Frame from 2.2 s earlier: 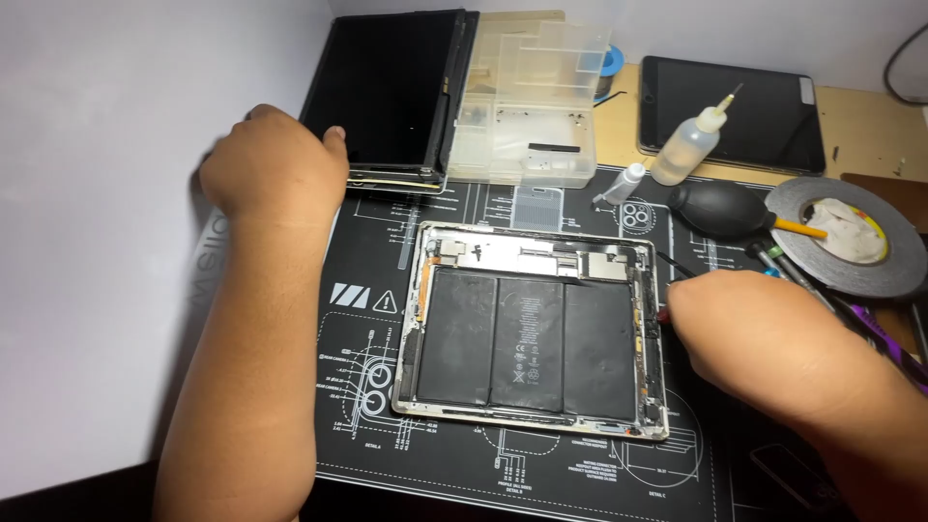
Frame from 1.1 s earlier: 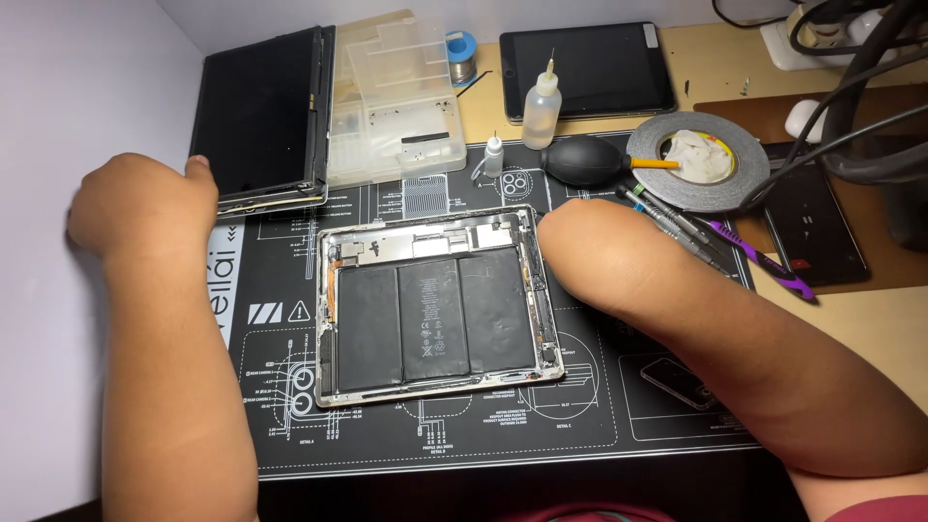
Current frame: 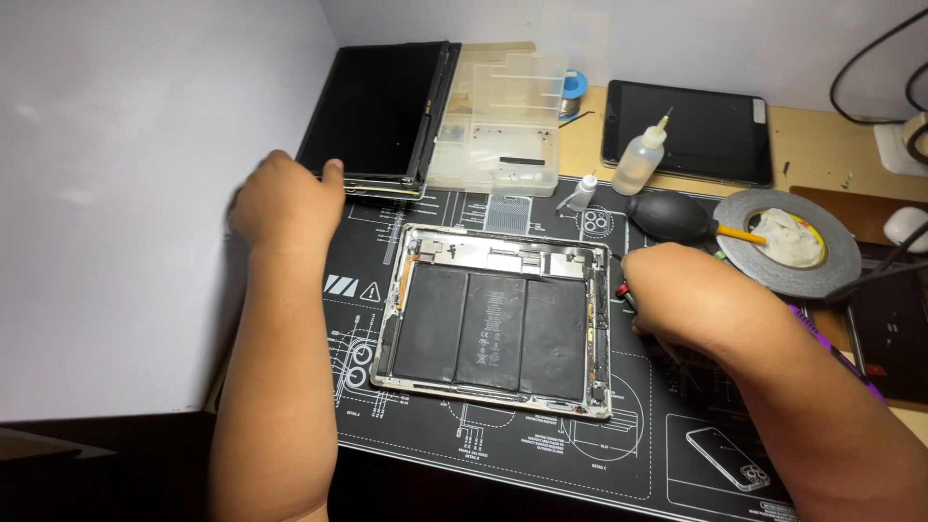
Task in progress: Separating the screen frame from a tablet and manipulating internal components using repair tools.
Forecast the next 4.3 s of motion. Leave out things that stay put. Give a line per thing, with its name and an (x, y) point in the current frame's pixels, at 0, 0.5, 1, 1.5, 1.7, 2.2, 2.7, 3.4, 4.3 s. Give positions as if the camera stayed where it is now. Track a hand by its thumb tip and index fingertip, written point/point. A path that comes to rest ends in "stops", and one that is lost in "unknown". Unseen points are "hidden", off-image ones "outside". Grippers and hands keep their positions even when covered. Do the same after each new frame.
black LCD display panel: (373, 110) (372, 114) (377, 113) (375, 109) (372, 108) (367, 100) (364, 94) (354, 76) (349, 72)
left hand: (328, 163)/(287, 178) (328, 171)/(315, 191) (379, 187)/(366, 168) (381, 167)/(379, 178) (380, 170)/(388, 173) (363, 155)/(397, 148) (362, 151)/(392, 146) (325, 124)/(360, 111) (339, 115)/(354, 115)
right hand: (655, 324)/(672, 344) (652, 332)/(664, 335) (648, 332)/(661, 341) (655, 330)/(650, 327) (654, 332)/(645, 321) (659, 329)/(647, 321) (656, 329)/(643, 317) (657, 325)/(650, 309) (473, 266)/(483, 257)

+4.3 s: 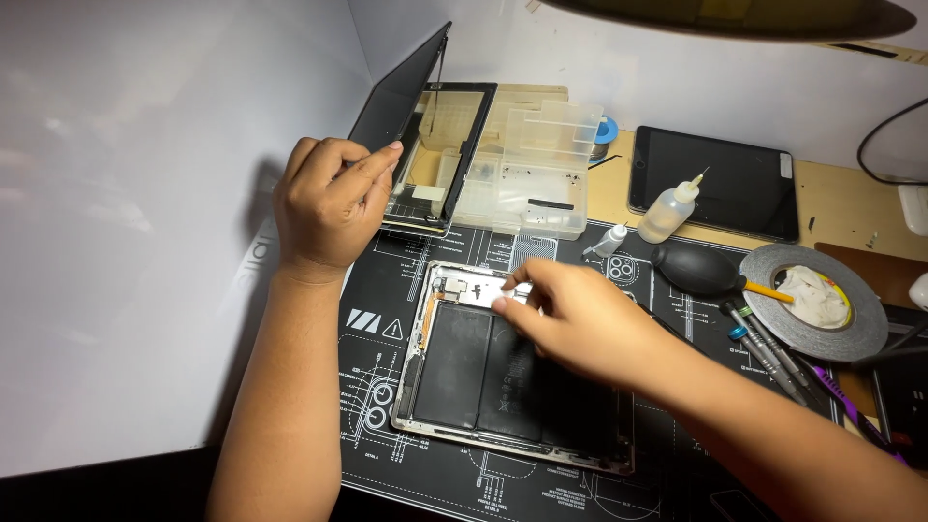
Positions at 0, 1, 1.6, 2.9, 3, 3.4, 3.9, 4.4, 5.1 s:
black LCD display panel: (392, 110) (373, 100) (362, 96) (383, 110) (389, 116) (403, 133) (398, 146) stops
glass touchscreen frame: (431, 154) (418, 153) (416, 156) (483, 241) (508, 257) (615, 245) (684, 213) (652, 216) (649, 209)
left hand: (377, 151)/(393, 151) (358, 138)/(361, 136) (335, 133)/(337, 132) (370, 156)/(372, 154) (371, 164)/(384, 163) (404, 196)/(415, 181) (423, 217)/(431, 201) (434, 230)/(439, 206) (463, 272)/(473, 256)
right hand: (504, 308)/(511, 297) (419, 228)/(435, 211) (433, 165)/(436, 187) (533, 296)/(532, 264) (565, 322)/(560, 295) (617, 352)/(628, 328) (650, 337)/(675, 311) (628, 331)/(646, 304) (602, 324)/(630, 303)

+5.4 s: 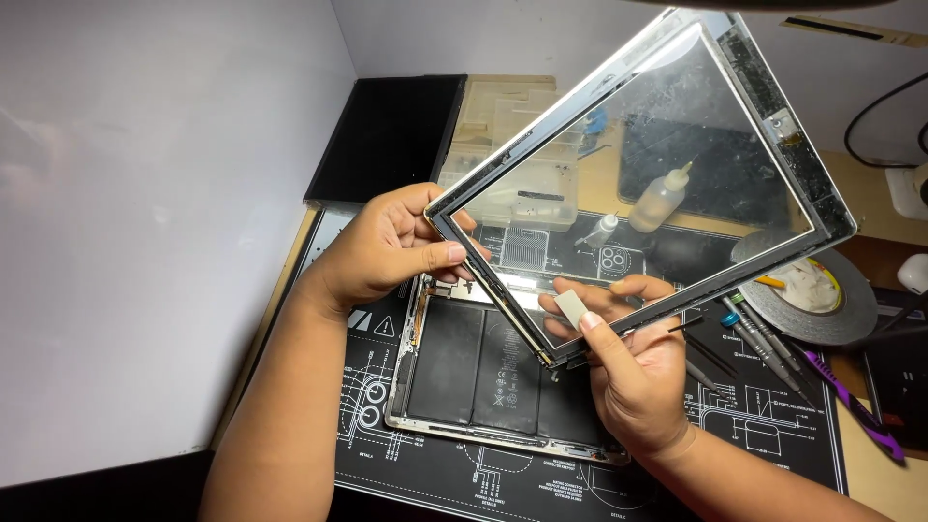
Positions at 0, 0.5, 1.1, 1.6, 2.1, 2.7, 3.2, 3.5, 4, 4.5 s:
glass touchscreen frame: (635, 191) (613, 207) (577, 223) (580, 221) (614, 213) stops
left hand: (463, 253)/(469, 229) (450, 242)/(469, 215) (435, 216)/(454, 172) (443, 246)/(436, 144) (462, 255)/(460, 194) (460, 250)/(465, 203) (434, 246)/(460, 214) (432, 240)/(450, 233) (456, 212)/(455, 222) (448, 210)/(449, 214)
right hand: (588, 319)/(618, 293) (642, 331)/(616, 281) (665, 319)/(617, 274) (640, 325)/(603, 281) (641, 329)/(636, 270) stops

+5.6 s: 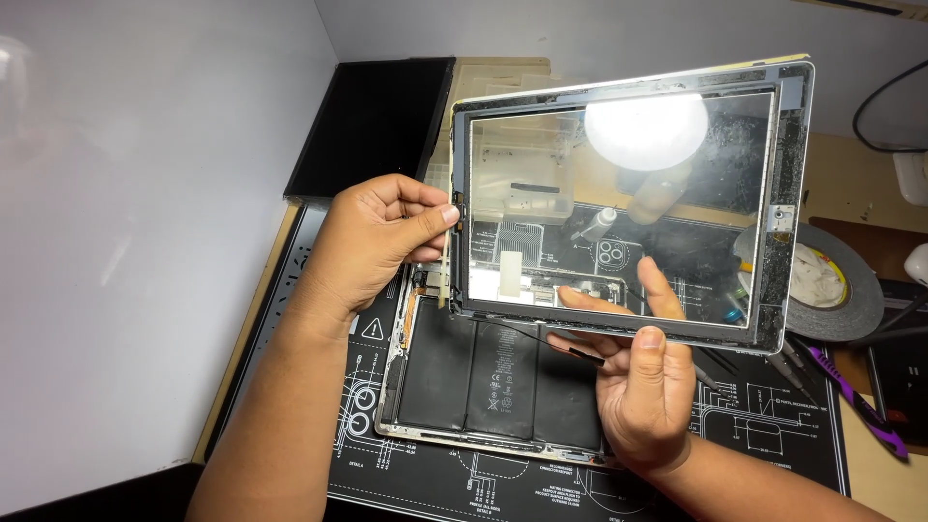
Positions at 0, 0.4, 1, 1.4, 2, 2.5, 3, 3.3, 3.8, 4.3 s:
glass touchscreen frame: (616, 212) (612, 208) (612, 212) (588, 223) (533, 265) (521, 309) (507, 290) (498, 287) (477, 306) (472, 311)
left hand: (455, 211)/(448, 208) (454, 219)/(447, 212) (451, 222)/(450, 204) (424, 190)/(437, 179) (401, 183)/(424, 171) (396, 204)/(421, 196) (387, 196)/(413, 186) (385, 197)/(410, 188) (366, 204)/(392, 191) (367, 207)/(394, 196)
right hand: (648, 330)/(645, 266) (653, 328)/(647, 263) (652, 331)/(648, 266) (597, 353)/(606, 287) (762, 342)/(601, 286) (771, 298)/(583, 282) (786, 312)/(581, 276) (685, 261)/(620, 237) (661, 279)/(601, 277) (615, 295)/(594, 284)

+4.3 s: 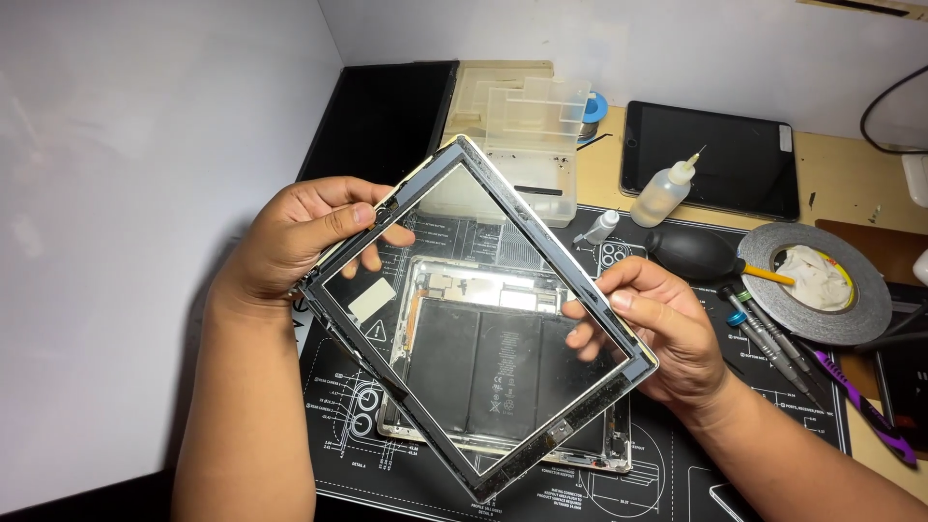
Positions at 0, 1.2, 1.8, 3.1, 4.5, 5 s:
glass touchscreen frame: (476, 315) (527, 410) (532, 427) (530, 425) (533, 420) (534, 419)
left hand: (371, 211)/(398, 200) (485, 298)/(524, 269) (504, 310)/(545, 290) (508, 294)/(515, 303) (459, 304)/(479, 315) (457, 296)/(474, 317)
right hand: (618, 299)/(598, 288) (610, 279)/(550, 295) (581, 283)/(560, 305) (579, 289)/(560, 312) (603, 278)/(569, 296) (608, 277)/(572, 293)

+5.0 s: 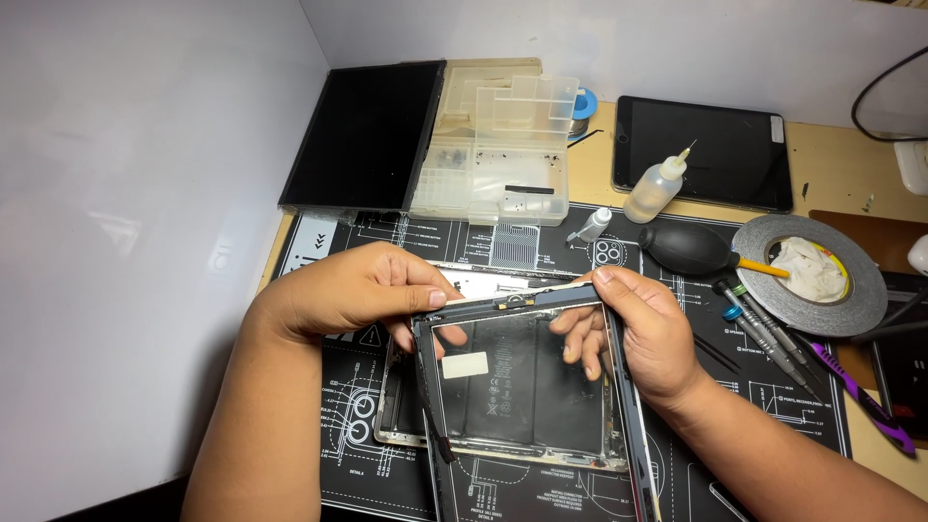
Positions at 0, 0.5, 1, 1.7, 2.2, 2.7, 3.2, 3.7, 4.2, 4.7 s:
glass touchscreen frame: (531, 421) (544, 411) (550, 381) (566, 195) (578, 207) (566, 219) (536, 239) (531, 230) (534, 220) (530, 213)
left hand: (449, 300)/(468, 320) (454, 255)/(481, 298) (451, 250)/(485, 283) (373, 196)/(421, 184) (424, 225)/(442, 197) (442, 248)/(451, 232) (425, 270)/(448, 246) (431, 261)/(455, 244) stops
right hand: (602, 275)/(566, 293) (615, 259)/(580, 277) (691, 220)/(577, 264) (815, 225)/(641, 201) (795, 249)/(652, 226) (647, 256)/(645, 242) (612, 249)/(598, 254) (616, 227)/(639, 218) (607, 299)/(647, 285) (465, 487)/(438, 412)

